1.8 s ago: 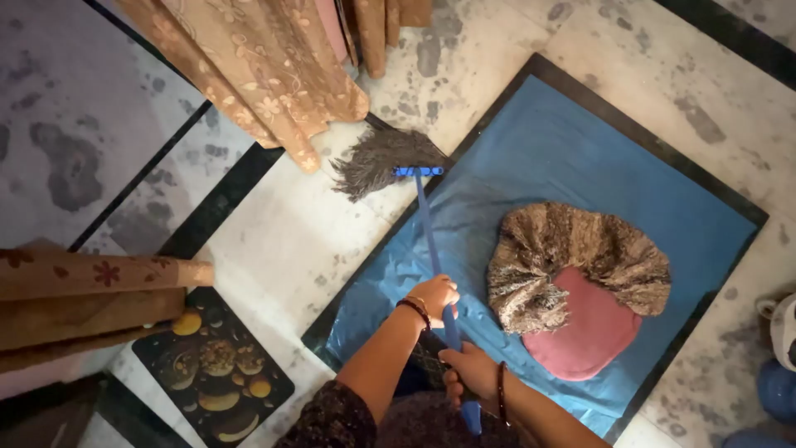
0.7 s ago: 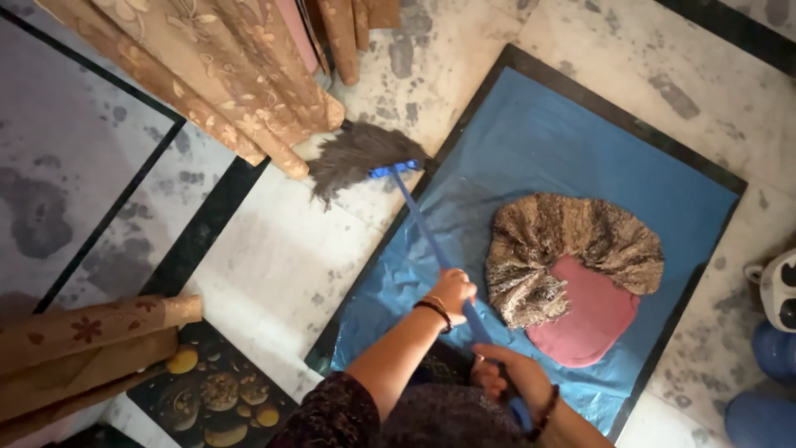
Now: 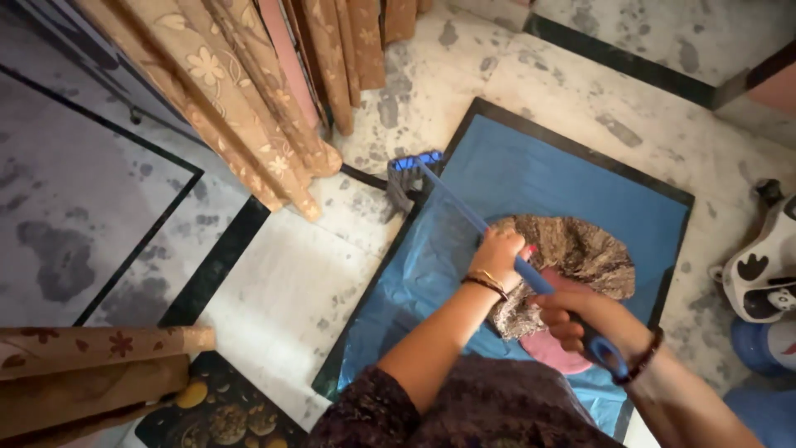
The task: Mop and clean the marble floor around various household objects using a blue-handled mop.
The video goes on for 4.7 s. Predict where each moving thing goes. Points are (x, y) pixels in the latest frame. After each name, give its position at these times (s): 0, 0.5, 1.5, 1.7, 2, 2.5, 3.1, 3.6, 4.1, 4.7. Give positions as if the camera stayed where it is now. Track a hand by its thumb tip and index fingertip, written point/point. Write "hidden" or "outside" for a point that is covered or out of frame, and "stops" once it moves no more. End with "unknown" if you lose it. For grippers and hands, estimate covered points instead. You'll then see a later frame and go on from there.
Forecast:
blue-handled string mop: (463, 208) (431, 156) (461, 85) (456, 67) (464, 76) (509, 65) (483, 44) (495, 2) (488, 27) (486, 34)
left hand: (530, 249)/(521, 251) (475, 221)/(471, 207) (493, 159)/(489, 148) (505, 143)/(500, 134) (503, 127)/(496, 120) (518, 107)/(510, 101) (526, 61)/(516, 59) (525, 15)/(513, 21) (545, 15)/(530, 23) (587, 48)/(571, 56)
right hand: (543, 295)/(535, 303) (477, 258)/(466, 262) (503, 117)/(505, 127) (493, 91)/(494, 101) (527, 106)/(521, 105) (597, 64)/(589, 74) (575, 8)/(576, 15) outside (542, 7)/(547, 3) (550, 8)/(544, 13)

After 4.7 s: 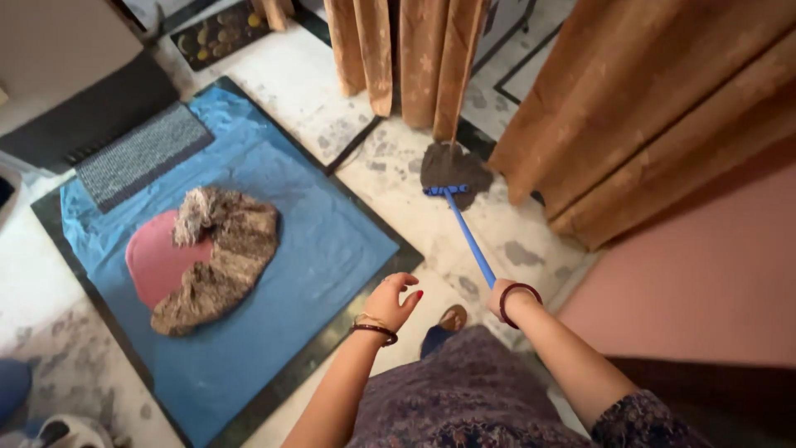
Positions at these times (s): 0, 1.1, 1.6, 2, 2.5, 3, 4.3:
blue-handled string mop: (465, 229) (472, 231) (424, 155) (398, 128) (429, 160) (379, 130) (386, 130)
left hand: (418, 293)/(415, 281) (478, 287)/(471, 278) (431, 240)/(425, 233) (396, 212)/(391, 207) (437, 201)/(432, 198) (417, 198)/(412, 195) (417, 187)/(412, 184)
right hand: (497, 302)/(499, 304) (520, 301)/(518, 294) (472, 208)/(471, 205) (440, 190)/(440, 184) (532, 195)/(517, 186) (441, 177)/(438, 171) (438, 170)/(439, 176)

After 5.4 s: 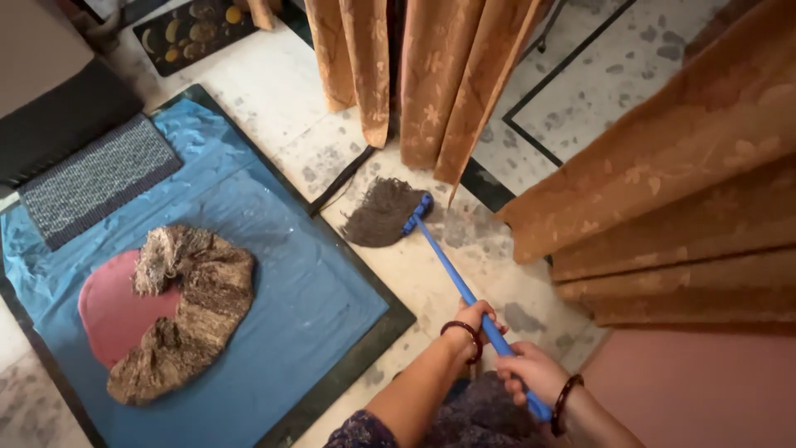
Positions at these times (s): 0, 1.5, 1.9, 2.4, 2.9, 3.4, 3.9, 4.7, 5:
blue-handled string mop: (449, 266) (457, 136) (473, 167) (483, 175) (443, 146) (430, 274) (380, 305) (526, 326) (542, 324)
left hand: (493, 311)/(478, 300) (503, 163)/(492, 162) (523, 193)/(512, 192) (542, 186)/(535, 187) (508, 146)/(495, 153) (470, 303)/(465, 301) (413, 329)/(395, 329) (518, 383)/(521, 370) (513, 379)/(520, 373)
right hand: (495, 357)/(501, 362) (502, 134)/(504, 133) (518, 157)/(518, 165) (540, 133)/(537, 143) (525, 79)/(517, 91) (521, 291)/(505, 280) (454, 312)/(454, 320) (550, 422)/(541, 424) (533, 383)/(532, 394)

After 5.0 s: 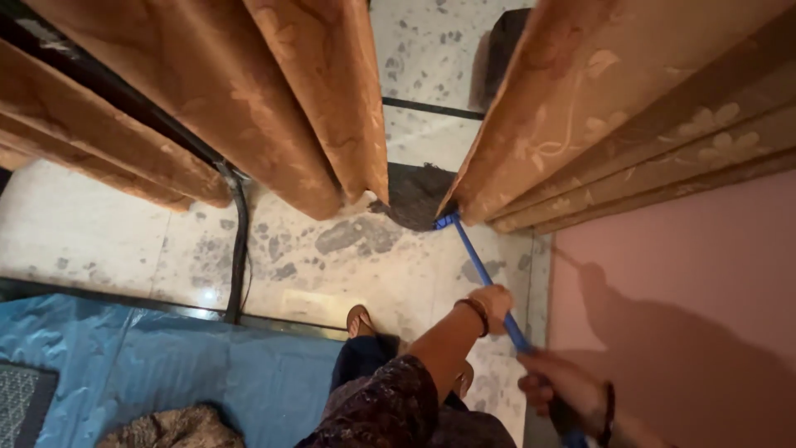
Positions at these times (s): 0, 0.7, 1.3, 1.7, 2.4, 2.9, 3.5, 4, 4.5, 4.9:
blue-handled string mop: (479, 265) (340, 211) (436, 226) (508, 275) (429, 246) (393, 279) (408, 343) outside outside (463, 392)
left hand: (501, 329)/(502, 315) (372, 258)/(372, 250) (459, 267)/(446, 253) (528, 350)/(530, 331) (397, 286)/(407, 264) (317, 303)/(330, 284) (303, 379)/(317, 359) outside outside outside
right hand: (523, 349)/(531, 360) (386, 279)/(390, 276) (479, 329)/(477, 329) (566, 393)/(570, 404) (458, 292)/(459, 301) (415, 323)/(413, 333) (433, 390)/(431, 406) outside outside outside

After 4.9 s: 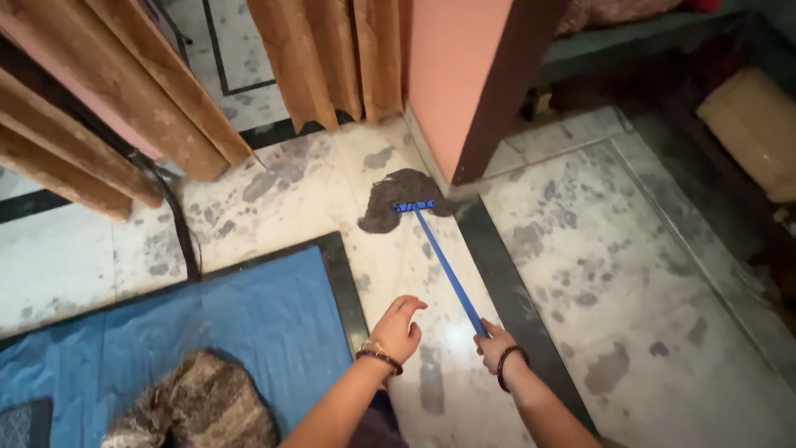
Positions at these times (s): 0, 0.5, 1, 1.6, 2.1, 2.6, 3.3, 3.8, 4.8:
blue-handled string mop: (442, 258) (419, 176) (406, 180) (433, 287) (358, 178) (337, 182) (287, 168) (339, 220) (230, 196)
left hand: (411, 325)/(425, 307) (390, 314)/(401, 293) (394, 334)/(399, 310) (422, 364)/(430, 342) (353, 314)/(361, 293) (307, 276)/(311, 254) (348, 246)/(348, 226) (346, 280)/(342, 262) (252, 301)/(245, 282)
right hand: (475, 336)/(482, 318) (448, 227)/(446, 226) (433, 248)/(432, 253) (525, 414)/(520, 374) (402, 243)/(400, 234) (424, 265)/(410, 232) (358, 221)/(345, 197) (470, 230)/(447, 210) (341, 153)/(339, 143)

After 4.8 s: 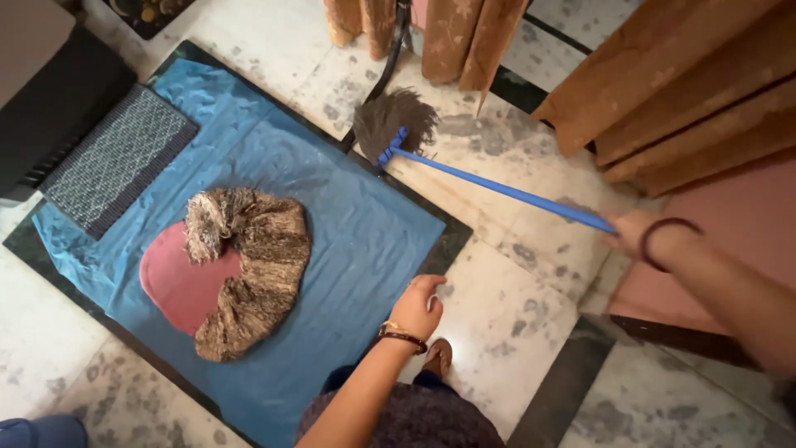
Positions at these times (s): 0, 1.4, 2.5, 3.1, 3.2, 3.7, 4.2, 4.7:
blue-handled string mop: (473, 178) (410, 232) (557, 334) (470, 278) (448, 266) (438, 241) (507, 288) (497, 321)
left hand: (432, 298)/(441, 278) (456, 305)/(455, 297) (613, 425)/(595, 417) (538, 355)/(517, 349) (510, 340)/(492, 332) (467, 315)/(471, 302) (522, 363)/(525, 348) (510, 395)/(511, 384)
right hand: (602, 241)/(607, 229) (489, 351)/(491, 337) outside (559, 437)/(547, 430) (529, 412)/(517, 405) (479, 365)/(476, 371) (534, 422)/(530, 423) outside

